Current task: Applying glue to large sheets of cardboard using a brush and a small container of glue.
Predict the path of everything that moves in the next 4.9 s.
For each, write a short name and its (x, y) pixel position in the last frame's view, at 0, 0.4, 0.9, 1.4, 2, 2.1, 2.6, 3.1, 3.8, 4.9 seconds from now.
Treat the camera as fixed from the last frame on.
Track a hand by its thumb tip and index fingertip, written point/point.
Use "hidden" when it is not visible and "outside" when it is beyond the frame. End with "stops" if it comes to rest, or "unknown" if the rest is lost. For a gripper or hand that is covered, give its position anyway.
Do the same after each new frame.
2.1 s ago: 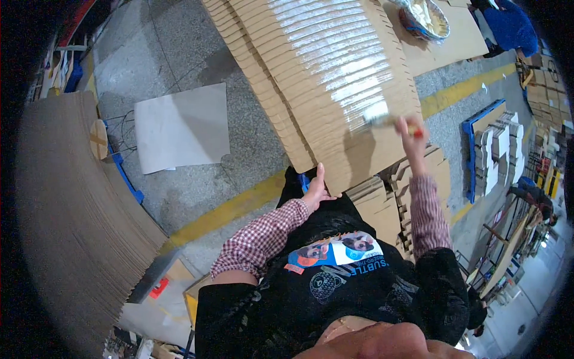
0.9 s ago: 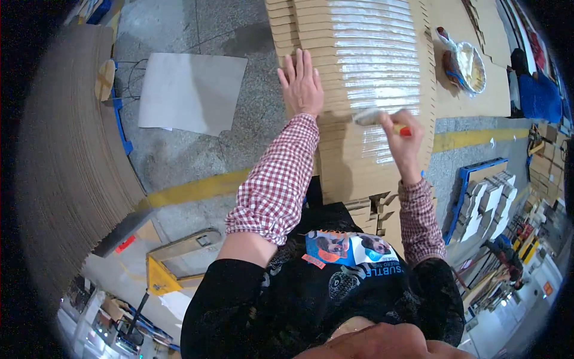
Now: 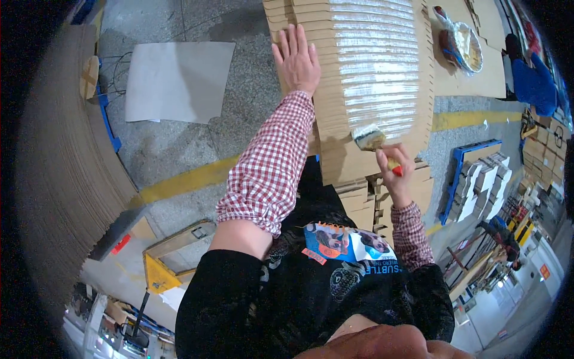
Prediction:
paintbrush with red-tipped wooden handle: (378, 149) (381, 158) (441, 76) (431, 110) (431, 114) (423, 129) (411, 100) (425, 87) (421, 73) (470, 55)
left hand: (314, 46)/(300, 26) (323, 76)/(310, 53) (314, 78)/(302, 56) (309, 79)/(298, 57) (310, 79)/(298, 56) (310, 80)/(298, 57) (308, 83)/(296, 61) unknown
right hand: (379, 148)/(383, 149) (386, 161)/(388, 162) (448, 76)/(443, 73) (439, 112)/(432, 111) (439, 121)/(433, 119) (435, 127)/(428, 127) (418, 102)/(417, 103) (432, 79)/(428, 84) (428, 67)/(428, 70) (477, 48)/(476, 51)

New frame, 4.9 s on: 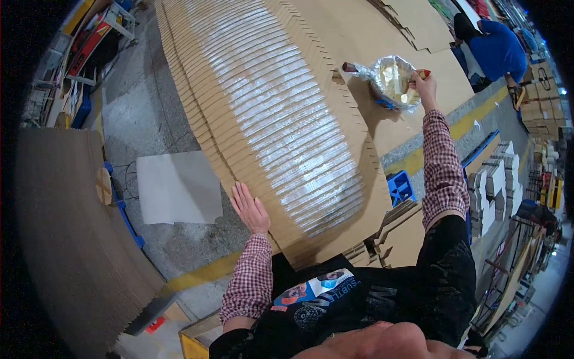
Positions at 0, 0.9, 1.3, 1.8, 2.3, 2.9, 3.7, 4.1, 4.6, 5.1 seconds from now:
paintbrush with red-tipped wooden handle: (411, 81) (438, 94) (352, 230) (343, 268) (354, 257) (325, 240) (340, 273) (341, 277) (366, 266) (369, 261)
left hand: (257, 199)/(242, 184) (263, 193)/(245, 180) (285, 245)/(286, 245) (299, 243)/(313, 247) (301, 241)/(313, 247) (303, 241)/(315, 251) (301, 241)/(314, 250) (301, 239)/(313, 248) (298, 241)/(312, 249) (297, 243)/(309, 251)
right hand: (413, 70)/(415, 73) (449, 92)/(448, 93) (363, 226)/(361, 228) (347, 266)/(351, 267) (351, 249)/(358, 254) (324, 239)/(328, 241) (342, 273)/(345, 274) (346, 278)/(348, 279) (376, 260)/(376, 263) (375, 262)/(375, 266)

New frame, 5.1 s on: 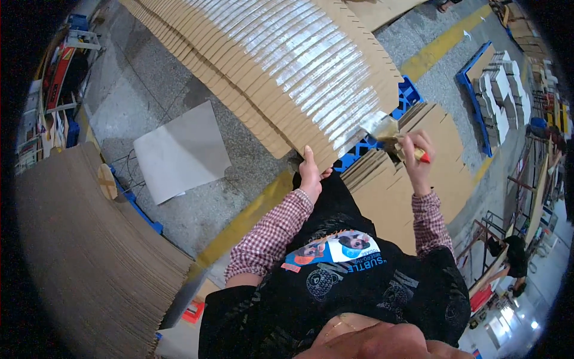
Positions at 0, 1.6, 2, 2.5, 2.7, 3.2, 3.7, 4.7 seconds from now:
paintbrush with red-tipped wooden handle: (396, 136) (409, 112) (417, 132) (407, 131) (407, 144) (387, 70) (381, 56) outside
left hand: (308, 146)/(325, 156) (307, 145)/(319, 153) (306, 145)/(318, 154) (304, 143)/(316, 153) (304, 143)/(317, 152) (299, 144)/(308, 149) (255, 125)/(247, 121) (243, 87)/(226, 78)
right hand: (402, 136)/(403, 142) (413, 99)/(408, 104) (424, 125)/(418, 128) (415, 132)/(408, 132) (414, 141)/(408, 143) (396, 68)/(393, 74) (384, 53)/(384, 55) outside

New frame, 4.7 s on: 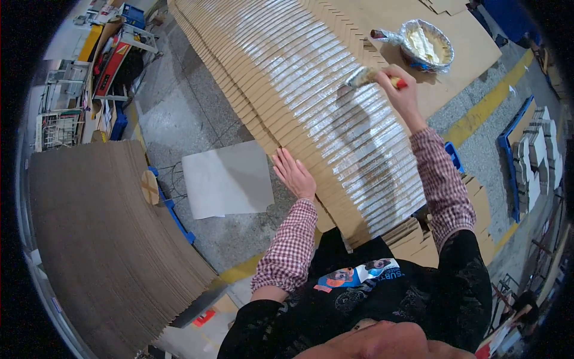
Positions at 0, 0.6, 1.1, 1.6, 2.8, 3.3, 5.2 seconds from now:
paintbrush with red-tipped wooden handle: (374, 78) (386, 108) (381, 143) (408, 202) (400, 249) (378, 202) (495, 175)
left hand: (296, 161)/(281, 150) (298, 161)/(282, 150) (301, 158)/(283, 147) (310, 173)/(296, 163) (353, 222)/(363, 233) (348, 224)/(355, 232) (304, 173)/(289, 164)
right hand: (380, 78)/(382, 80) (387, 89)/(391, 97) (386, 132)/(390, 135) (417, 208)/(414, 208) (402, 253)/(403, 254) (381, 209)/(383, 209) (501, 191)/(496, 190)

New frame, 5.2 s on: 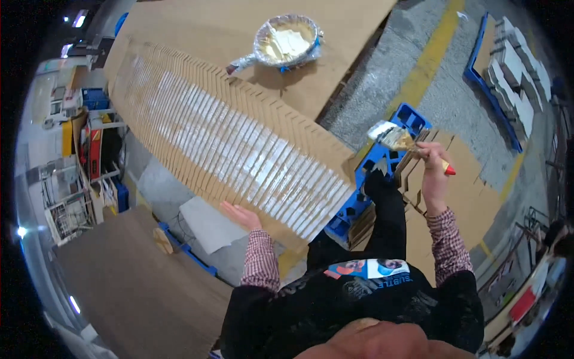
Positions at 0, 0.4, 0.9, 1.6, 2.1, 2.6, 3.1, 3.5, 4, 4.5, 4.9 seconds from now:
paintbrush with red-tipped wooden handle: (409, 146) (485, 144) (487, 60) outside outside outside outside outside outside outside outside
plastic-lined glue pot with handle: (288, 42) (288, 42) (288, 42) (283, 28) (323, 21) outside outside outside outside outside outside
left hand: (231, 210)/(219, 206) (230, 213)/(219, 207) (226, 74)/(221, 62) (292, 97)/(288, 97) (330, 53)/(333, 55) (328, 30)/(334, 33) outside outside outside outside outside
right hand: (425, 162)/(417, 164) (502, 148)/(493, 145) (505, 67)/(497, 61) outside outside outside unknown

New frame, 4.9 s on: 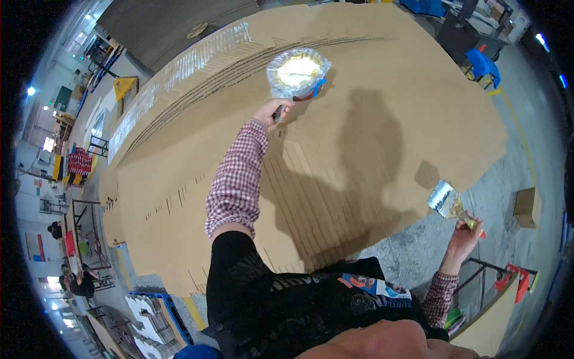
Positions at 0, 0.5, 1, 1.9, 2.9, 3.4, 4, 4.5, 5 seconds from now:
paintbrush with red-tipped wooden handle: (458, 210) (457, 192) (389, 54) (344, 57) (341, 139) (358, 170) (306, 173) (269, 220) (274, 212)
plastic-lined glue pot with handle: (298, 74) (315, 84) (334, 82) (339, 81) stops
left hand: (293, 101)/(288, 105) (307, 98)/(304, 102) (311, 106)/(298, 101) (280, 296)/(262, 302) (250, 261)/(242, 259) (251, 256)/(242, 254) (253, 258)/(242, 257) (253, 254)/(242, 252) (254, 258)/(243, 257)
right hand: (482, 223)/(475, 217) (484, 205)/(477, 197) (400, 45)/(393, 47) (338, 43)/(343, 51) (353, 110)/(346, 116) (354, 162)/(360, 161) (300, 165)/(308, 163) (266, 216)/(273, 211) (263, 206)/(273, 202)

